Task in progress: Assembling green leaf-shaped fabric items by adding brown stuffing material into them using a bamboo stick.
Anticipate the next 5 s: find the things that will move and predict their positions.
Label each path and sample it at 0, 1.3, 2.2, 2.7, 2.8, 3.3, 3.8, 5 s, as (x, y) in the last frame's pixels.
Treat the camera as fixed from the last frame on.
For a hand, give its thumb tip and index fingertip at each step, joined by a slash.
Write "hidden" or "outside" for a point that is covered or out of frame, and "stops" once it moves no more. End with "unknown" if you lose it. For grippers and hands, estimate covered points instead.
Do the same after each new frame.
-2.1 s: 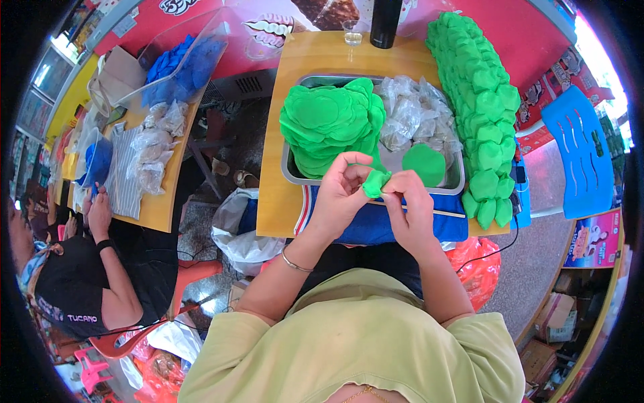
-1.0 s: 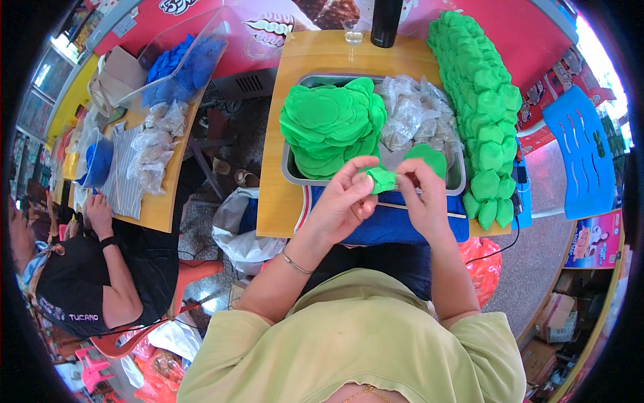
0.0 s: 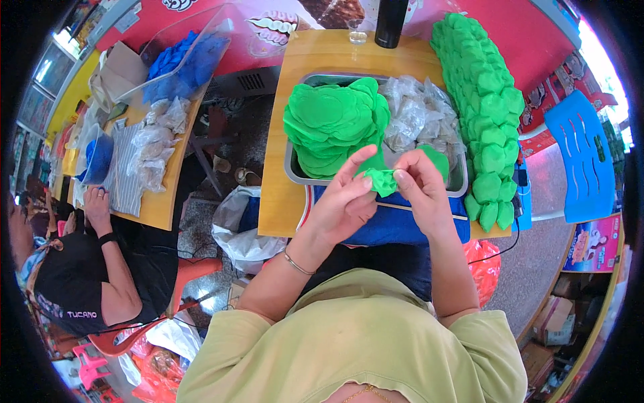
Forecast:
green fabric leaf pouch: (380, 181) (385, 188) (387, 179) (373, 163) stops
left hand: (369, 180)/(377, 150) (383, 190)/(381, 144) (388, 198)/(379, 147) (381, 178)/(368, 142) (380, 177)/(367, 142) (378, 175)/(365, 146) (362, 166)/(358, 149) (363, 160)/(354, 153)
right hand: (398, 172)/(402, 170) (398, 186)/(398, 186) (406, 161)/(402, 162) (391, 179)/(404, 157) (390, 178)/(402, 159) (390, 181)/(398, 167) (389, 176)/(397, 159) (397, 173)/(398, 161)

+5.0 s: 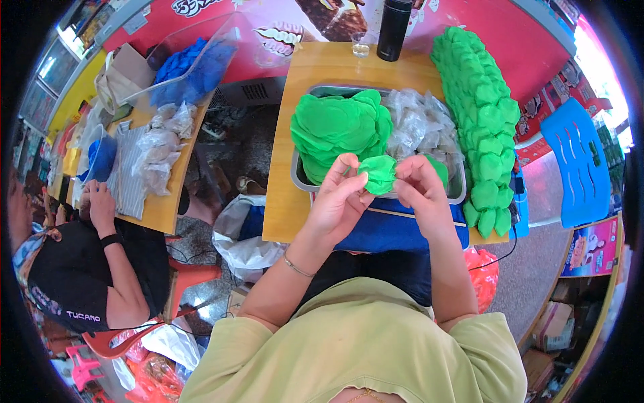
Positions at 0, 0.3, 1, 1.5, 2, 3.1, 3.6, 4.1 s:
green fabric leaf pouch: (378, 174) (380, 177) (380, 182) (384, 170) (402, 175) (392, 197) (393, 195) (388, 196)
left hand: (368, 168)/(360, 161) (378, 180)/(368, 169) (381, 179)/(378, 155) (383, 183)/(381, 154) (372, 176)/(368, 152) (383, 203)/(385, 200) (381, 198)/(378, 194) (384, 200)/(383, 189)
right hand: (400, 180)/(402, 169) (402, 173)/(401, 166) (399, 168)/(397, 171) (407, 165)/(404, 166) (421, 166)/(417, 168) (403, 179)/(405, 182) (406, 176)/(405, 180) (399, 188)/(390, 181)

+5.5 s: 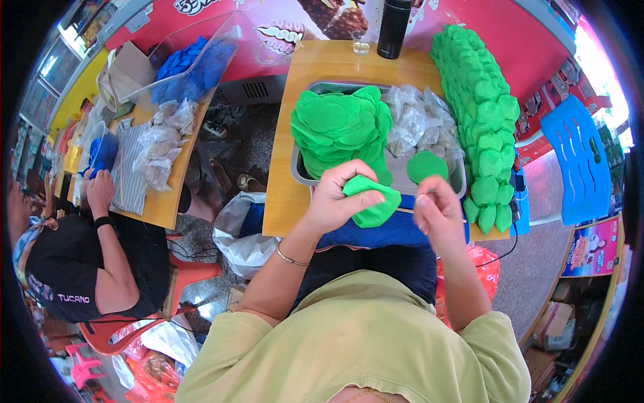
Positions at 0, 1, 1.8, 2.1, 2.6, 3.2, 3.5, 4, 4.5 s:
green fabric leaf pouch: (374, 201) (364, 183) (377, 198) (374, 194) (379, 206) (389, 209) (381, 201) stops
bamboo stick: (411, 212) (422, 201) (407, 213) (401, 208) (403, 206) (400, 228) (394, 218) stops
left hand: (382, 195)/(375, 185) (364, 186)/(371, 168) (370, 195)/(387, 183) (366, 190)/(382, 183) (355, 176)/(380, 151) (374, 208)/(378, 199) (376, 204)/(379, 196) (381, 206)/(385, 204) (380, 199)/(384, 198)
right hand: (415, 199)/(419, 201) (452, 213)/(451, 204) (417, 229)/(412, 218) (418, 219)/(413, 209) (419, 216)/(412, 207) (405, 230)/(399, 226) (402, 220)/(399, 212) stops

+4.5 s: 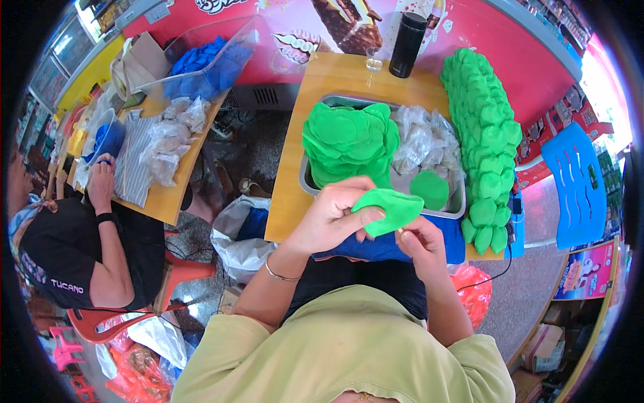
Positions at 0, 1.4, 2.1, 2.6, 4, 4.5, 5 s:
green fabric leaf pouch: (389, 211) (391, 205) (389, 206) (384, 198) (387, 204) (380, 206) (376, 213)
left hand: (386, 211)/(389, 211) (382, 201)/(392, 197) (377, 202)/(382, 202) (371, 196)/(378, 198) (372, 203)/(384, 185) (370, 200)/(375, 189) (369, 206)/(380, 189)
right hand: (403, 235)/(399, 227) (410, 228)/(409, 218) stops

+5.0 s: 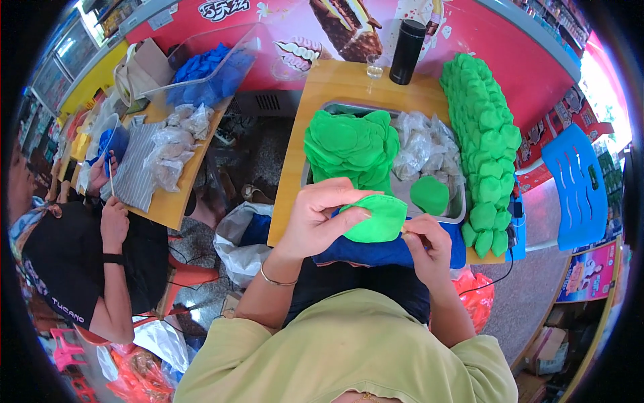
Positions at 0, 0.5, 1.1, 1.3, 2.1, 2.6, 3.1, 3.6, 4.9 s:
green fabric leaf pouch: (375, 219) (379, 208) (362, 215) (358, 210) (333, 179) (351, 191) (350, 213) (351, 217) (388, 241)
bamboo stick: (404, 232) (402, 228) (394, 222) (392, 223) (413, 235) stops
flat green fabric piece: (430, 194) (430, 194) (430, 194) (430, 194) (430, 194) (430, 194) (428, 194) (368, 150) (364, 154)
left hand: (369, 212)/(379, 195) (368, 200)/(374, 192) (369, 207)/(374, 187) (355, 197)/(364, 185) (317, 151)/(331, 152) (346, 177)/(351, 167) (345, 196)/(354, 195) (347, 200)/(353, 201) (420, 207)/(417, 187)
right hand: (408, 234)/(405, 221) (405, 230)/(402, 219) (404, 230)/(401, 219) (401, 237)/(396, 226) (425, 237)/(419, 229) (443, 208)/(442, 200) (435, 188)/(437, 174) (380, 148)/(379, 133) (420, 191)/(420, 186)

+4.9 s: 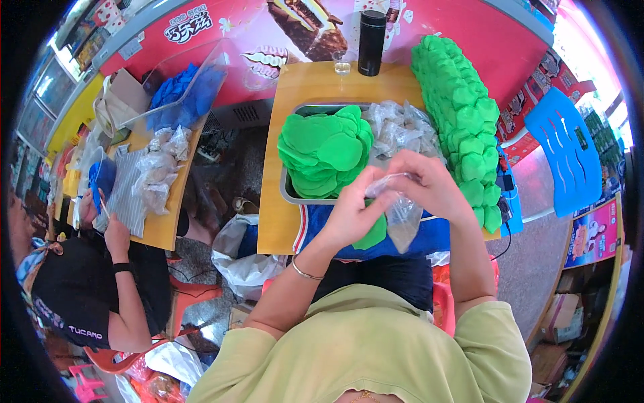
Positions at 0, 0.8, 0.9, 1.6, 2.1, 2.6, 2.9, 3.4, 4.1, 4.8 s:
green fabric leaf pouch: (371, 234) (340, 242) (342, 243) (341, 227) (354, 190) (362, 186) (369, 192) (370, 193) (348, 164) (338, 187)
clear plastic bag of brown stuffing: (401, 214) (383, 188) (385, 193) (371, 181) (409, 133) (403, 122) (388, 117) (392, 130) (379, 114) (367, 138)
left hand: (398, 195)/(394, 175) (351, 195)/(357, 187) (360, 192)/(362, 188) (346, 178)/(344, 181) (339, 137)/(361, 145) (325, 135)/(378, 122) (339, 146)/(388, 134) (377, 144)/(384, 138) (350, 125)/(343, 116) (338, 126)/(353, 121)
right hand: (397, 179)/(396, 174) (411, 161)/(403, 153) (403, 154)/(403, 146) (369, 139)/(366, 135) (395, 99)/(387, 94) (390, 81)/(386, 74) (381, 81)/(377, 79) (380, 91)/(374, 84) (409, 89)/(406, 78) (385, 101)/(384, 96)

